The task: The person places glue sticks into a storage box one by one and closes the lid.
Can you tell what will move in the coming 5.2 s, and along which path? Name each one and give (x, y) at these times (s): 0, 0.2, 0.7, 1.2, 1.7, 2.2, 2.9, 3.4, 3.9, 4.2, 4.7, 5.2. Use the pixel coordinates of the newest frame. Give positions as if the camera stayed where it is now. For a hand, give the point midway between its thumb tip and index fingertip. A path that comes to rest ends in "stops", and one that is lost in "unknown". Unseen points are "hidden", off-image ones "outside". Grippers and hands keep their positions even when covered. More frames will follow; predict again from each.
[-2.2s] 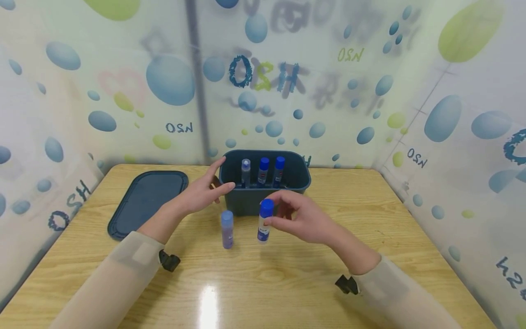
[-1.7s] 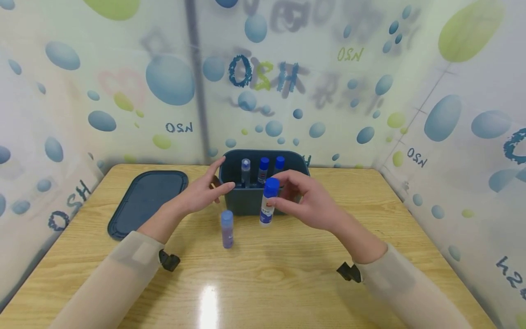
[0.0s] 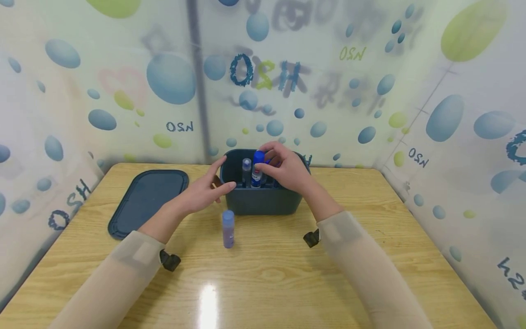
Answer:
white glue stick with dark blue cap: (257, 170) (254, 171) (248, 174) stops
right hand: (253, 159) (250, 162) (244, 165) (243, 174) (243, 175) (242, 174) (242, 173) (241, 169) (245, 157) (247, 154) (236, 191) (227, 213)

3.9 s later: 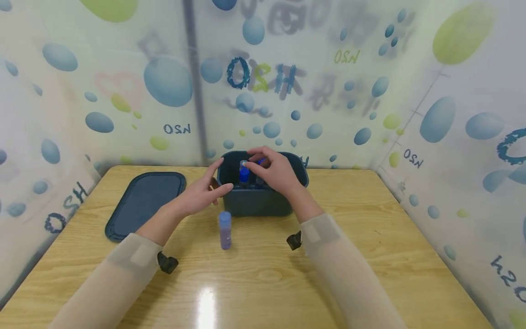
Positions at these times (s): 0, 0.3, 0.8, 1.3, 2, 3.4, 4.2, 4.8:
purple glue stick with light blue cap: (225, 230) (225, 230) (225, 230) (225, 230) (226, 230) (263, 199) (281, 168) (275, 167)
right hand: (242, 158) (244, 156) (233, 192) (223, 214) (218, 222) (261, 186) (281, 153) (273, 154)

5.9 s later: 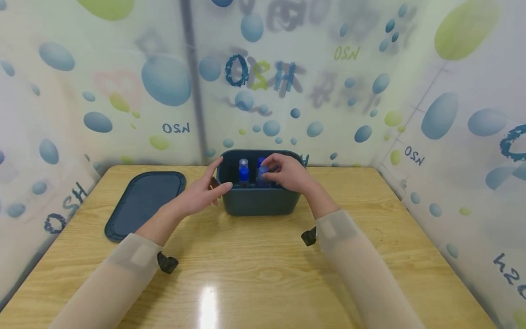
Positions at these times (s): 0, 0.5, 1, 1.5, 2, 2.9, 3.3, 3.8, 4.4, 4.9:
left hand: (222, 170) (223, 170) (223, 170) (223, 171) (223, 171) (223, 170) (222, 170) (201, 177) (130, 197) (109, 209)
right hand: (258, 171) (258, 174) (258, 173) (263, 162) (282, 161) (298, 170) stops

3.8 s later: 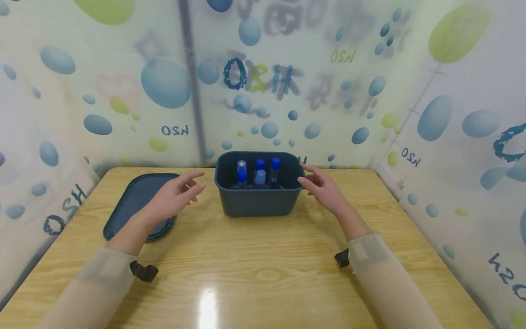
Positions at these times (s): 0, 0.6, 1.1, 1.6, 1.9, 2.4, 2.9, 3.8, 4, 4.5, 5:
dark blue storage box lid: (143, 206) (143, 206) (145, 206) (144, 206) (144, 205) (151, 200) (162, 190) (210, 144) (225, 141) (256, 141) (267, 153)
left hand: (199, 179) (129, 198) (108, 210) (106, 210) (106, 208) (119, 198) (133, 175) (186, 137) (202, 134) (232, 140) (246, 155)
right hand: (296, 171) (296, 171) (297, 171) (296, 171) (297, 170) (297, 171) (297, 170) (297, 171) (297, 171) (297, 168) (296, 155)

